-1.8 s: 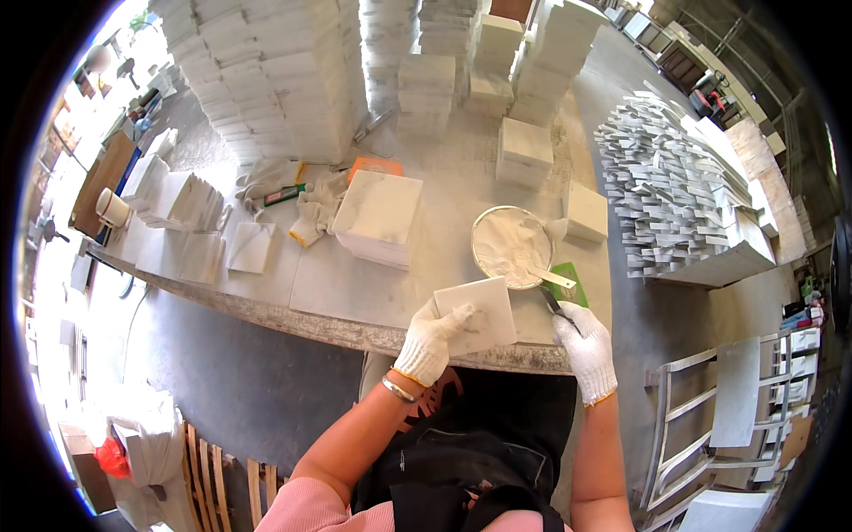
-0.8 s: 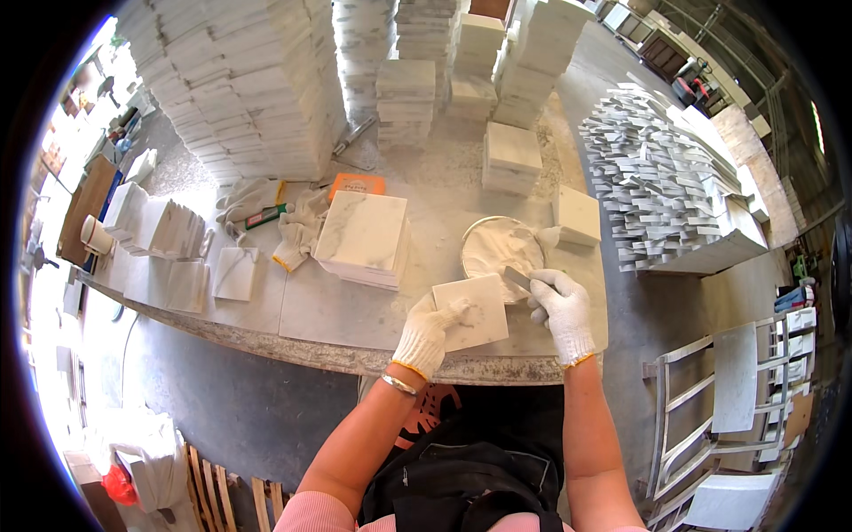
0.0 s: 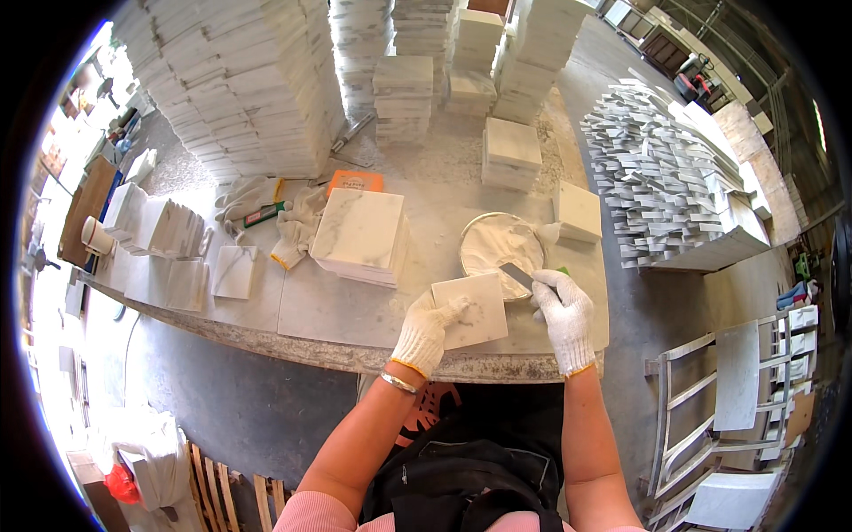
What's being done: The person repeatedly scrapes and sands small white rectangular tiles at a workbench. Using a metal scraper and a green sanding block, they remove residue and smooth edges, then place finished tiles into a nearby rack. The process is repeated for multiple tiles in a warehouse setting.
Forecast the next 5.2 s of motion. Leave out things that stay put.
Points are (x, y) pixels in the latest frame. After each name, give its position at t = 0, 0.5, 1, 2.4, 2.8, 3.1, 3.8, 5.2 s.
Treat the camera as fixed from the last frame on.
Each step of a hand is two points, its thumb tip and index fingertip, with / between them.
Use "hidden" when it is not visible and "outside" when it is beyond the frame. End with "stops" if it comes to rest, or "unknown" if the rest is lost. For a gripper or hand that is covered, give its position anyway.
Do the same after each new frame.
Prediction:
thin metal scraper blade: (519, 277) (522, 277) (519, 279) (534, 270) (542, 272) stops
small translucent glue bottle: (549, 233) (549, 233) (549, 233) (549, 233) (549, 234) (569, 237) (535, 290) (559, 261)
right hand: (538, 285)/(534, 276) (538, 284)/(533, 277) (535, 290)/(533, 279) (541, 263)/(544, 261) (550, 239)/(556, 231) (565, 241)/(569, 236) (530, 301)/(533, 286) (555, 270)/(556, 257)

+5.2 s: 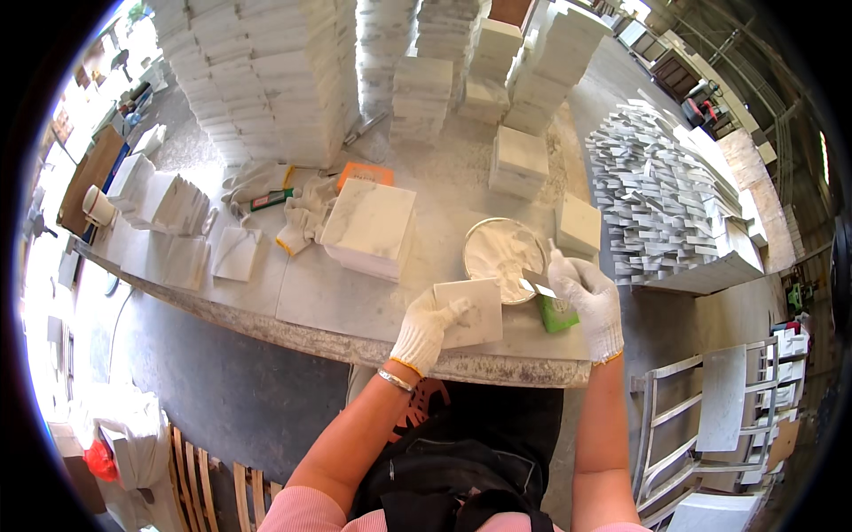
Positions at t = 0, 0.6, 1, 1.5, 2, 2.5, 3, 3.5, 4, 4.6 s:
white square marble tile: (469, 313) (464, 314) (460, 304) (475, 264) (464, 305) (469, 302) stops
thin metal scraper blade: (538, 279) (538, 279) (538, 279) (535, 275) (530, 266) (531, 267) (526, 269) (520, 262) (521, 263) (527, 259)
small translucent glue bottle: (559, 267) (550, 243) stops
left hand: (465, 299)/(463, 292) (461, 302)/(461, 293) (456, 291)/(456, 284) (478, 261)/(466, 241) (457, 294)/(457, 283) (458, 294)/(459, 280) (454, 288)/(456, 275) stops
right hand: (554, 277)/(555, 264) (547, 255)/(551, 242) (568, 254)/(567, 245) (536, 271)/(539, 267) (544, 267)/(540, 261) (551, 273)/(544, 265) (547, 279)/(543, 269) (541, 273)/(537, 262) (539, 272)/(538, 260) (549, 269)/(547, 258)

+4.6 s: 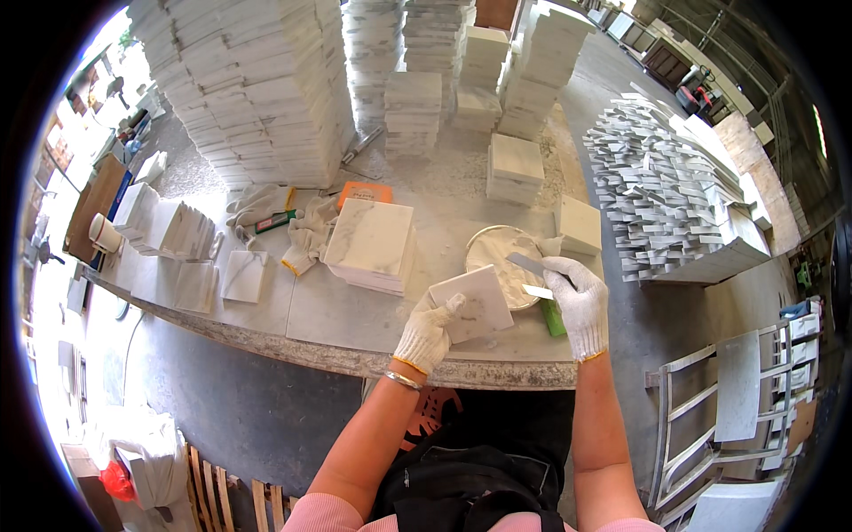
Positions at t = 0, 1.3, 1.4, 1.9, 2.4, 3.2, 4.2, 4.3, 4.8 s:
thin metal scraper blade: (528, 265) (539, 284) (539, 284) (539, 284) (539, 284) (539, 284) (538, 279) stops
small translucent glue bottle: (551, 246) (566, 254) (550, 260) (531, 277) (531, 277) (578, 247) (553, 248) stops
right hand: (550, 273)/(549, 262) (560, 270)/(559, 251) (548, 277)/(546, 258) (532, 286)/(525, 271) (531, 287)/(526, 274) (576, 250)/(578, 239) (542, 283)/(544, 274) (547, 276)/(546, 270) (552, 276)/(547, 271)

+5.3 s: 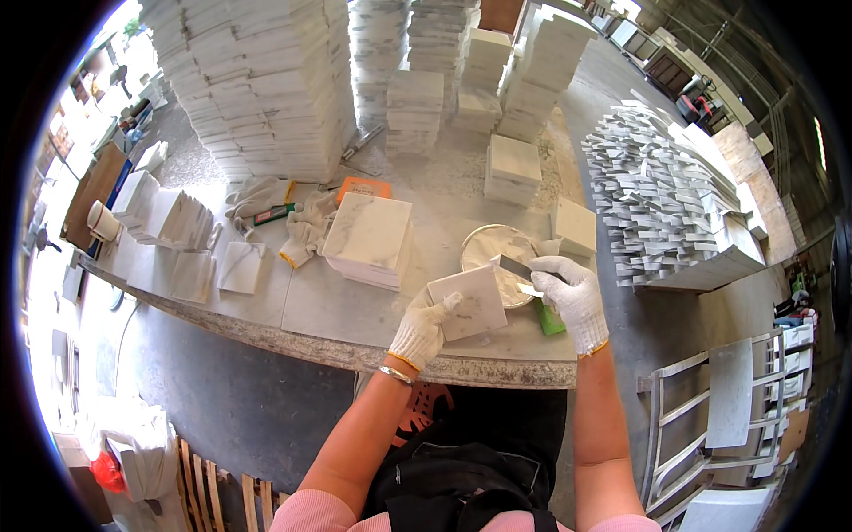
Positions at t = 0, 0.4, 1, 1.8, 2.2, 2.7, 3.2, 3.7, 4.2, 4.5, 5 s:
white square marble tile: (467, 303) (468, 303) (469, 272) (559, 363) (569, 335) (581, 341) stops
thin metal scraper blade: (519, 269) (531, 271) (549, 296) (619, 366) (616, 382) (612, 362) (617, 360) (610, 356) (610, 357) (610, 357) (604, 355)
left hand: (456, 295)/(459, 282) (457, 294)/(460, 281) (473, 258)/(471, 244) (574, 347)/(568, 343) (585, 326)/(580, 306) (576, 373)/(587, 330) (569, 372)/(586, 329) stops
right hand: (538, 275)/(532, 268) (547, 277)/(545, 270) (555, 304)/(557, 291) (613, 380)/(614, 368) (608, 396)/(609, 386) (605, 376)/(611, 365) (612, 376)/(614, 364) (607, 373)/(609, 359) (605, 380)/(609, 362) (604, 379)/(609, 361) (597, 374)/(599, 359)

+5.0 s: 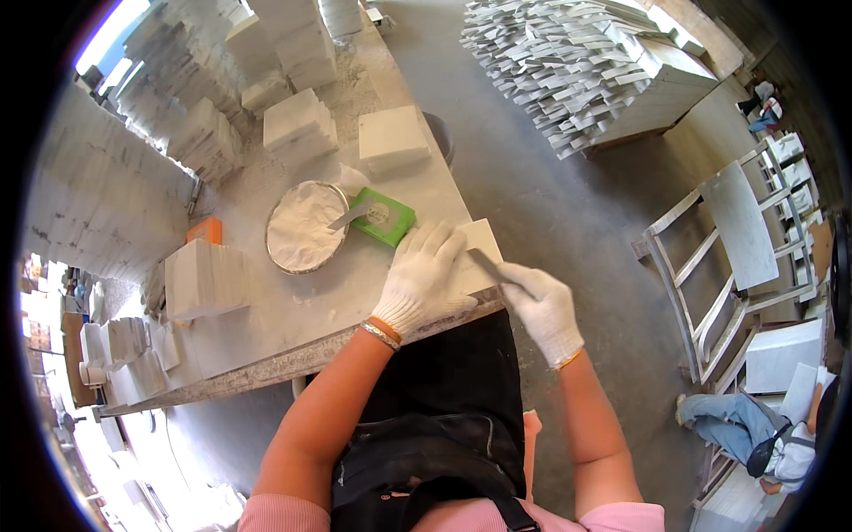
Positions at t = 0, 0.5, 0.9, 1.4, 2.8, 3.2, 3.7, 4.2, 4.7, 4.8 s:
right hand: (506, 287)/(501, 268) (519, 280)/(511, 264) (517, 277)/(510, 262) (517, 279)/(509, 261) (513, 273)/(504, 260) (513, 271)/(505, 257) (517, 283)/(512, 266) (520, 275)/(516, 258) (509, 282)/(503, 267) (511, 282)/(505, 266)

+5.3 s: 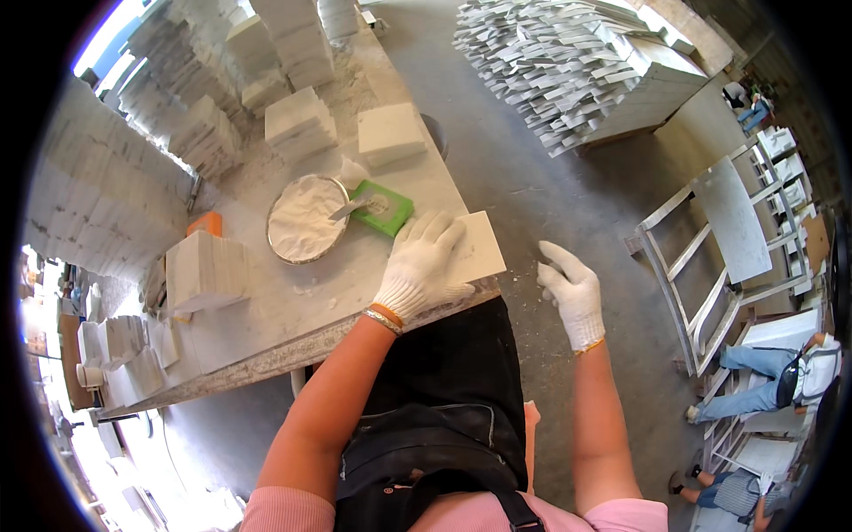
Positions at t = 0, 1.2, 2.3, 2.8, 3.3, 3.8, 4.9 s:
white square marble tile: (467, 249) (381, 340) (382, 368) (372, 321) (352, 314) (365, 327) (362, 330)
thin metal scraper blade: (551, 265) hidden (473, 363) (469, 314) (392, 310) (383, 320) (380, 304)
left hand: (464, 287)/(460, 227) (365, 318)/(416, 326) (365, 361)/(370, 344) (352, 315)/(353, 304) (339, 317)/(332, 306) (343, 335)/(358, 342) (346, 336)/(359, 347)
right hand: (541, 270)/(541, 250) (407, 362)/(403, 348) (459, 378)/(447, 371) (472, 333)/(469, 327) (407, 330)/(408, 301) (403, 329)/(407, 323) (384, 322)/(381, 285)

